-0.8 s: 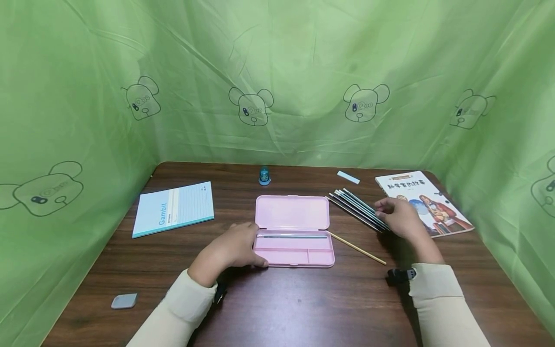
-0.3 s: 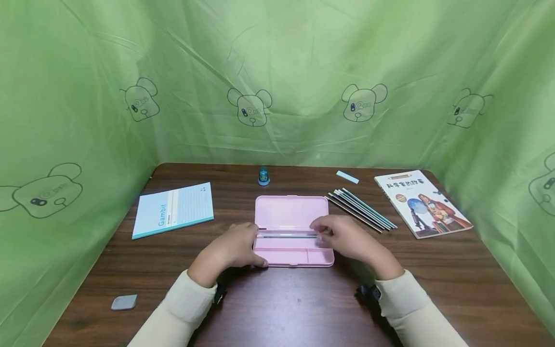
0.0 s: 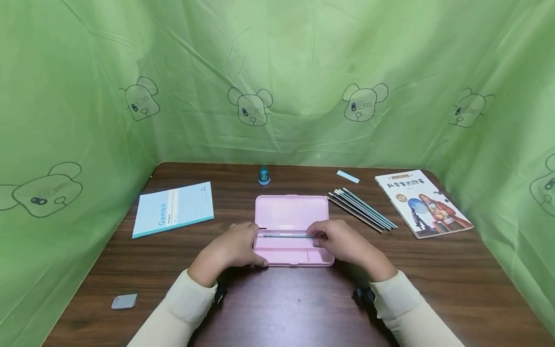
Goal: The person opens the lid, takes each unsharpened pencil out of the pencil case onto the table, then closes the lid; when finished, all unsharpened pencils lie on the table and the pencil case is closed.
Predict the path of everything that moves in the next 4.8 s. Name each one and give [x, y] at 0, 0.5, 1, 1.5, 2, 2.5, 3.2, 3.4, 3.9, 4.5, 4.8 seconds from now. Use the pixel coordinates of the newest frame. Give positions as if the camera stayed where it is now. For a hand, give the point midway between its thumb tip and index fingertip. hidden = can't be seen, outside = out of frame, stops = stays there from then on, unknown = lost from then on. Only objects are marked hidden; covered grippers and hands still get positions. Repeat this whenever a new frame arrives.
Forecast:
blue-green unsharpened pencil: [293, 236] [293, 239] [294, 241] [293, 247] [294, 240] [293, 239] [342, 192] [347, 200] [352, 208] [352, 212] [353, 213]
right hand: [311, 241] [311, 242] [311, 243] [311, 242] [312, 242] [312, 242] [358, 211] [364, 216] [368, 222] [370, 221] [368, 217]

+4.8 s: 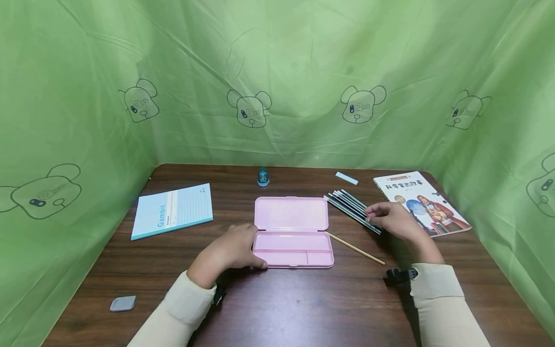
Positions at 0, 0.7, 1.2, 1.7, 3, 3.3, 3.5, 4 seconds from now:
pink pencil case: [292, 235] [292, 235] [293, 235] [294, 242] [294, 251] [293, 250] [293, 249] hidden
left hand: [261, 254] [260, 257] [261, 255] [262, 249] [291, 220] [292, 226] [290, 232] unknown
right hand: [367, 218] [352, 216] [324, 201] [327, 217] [300, 234] [298, 227] [297, 228] unknown

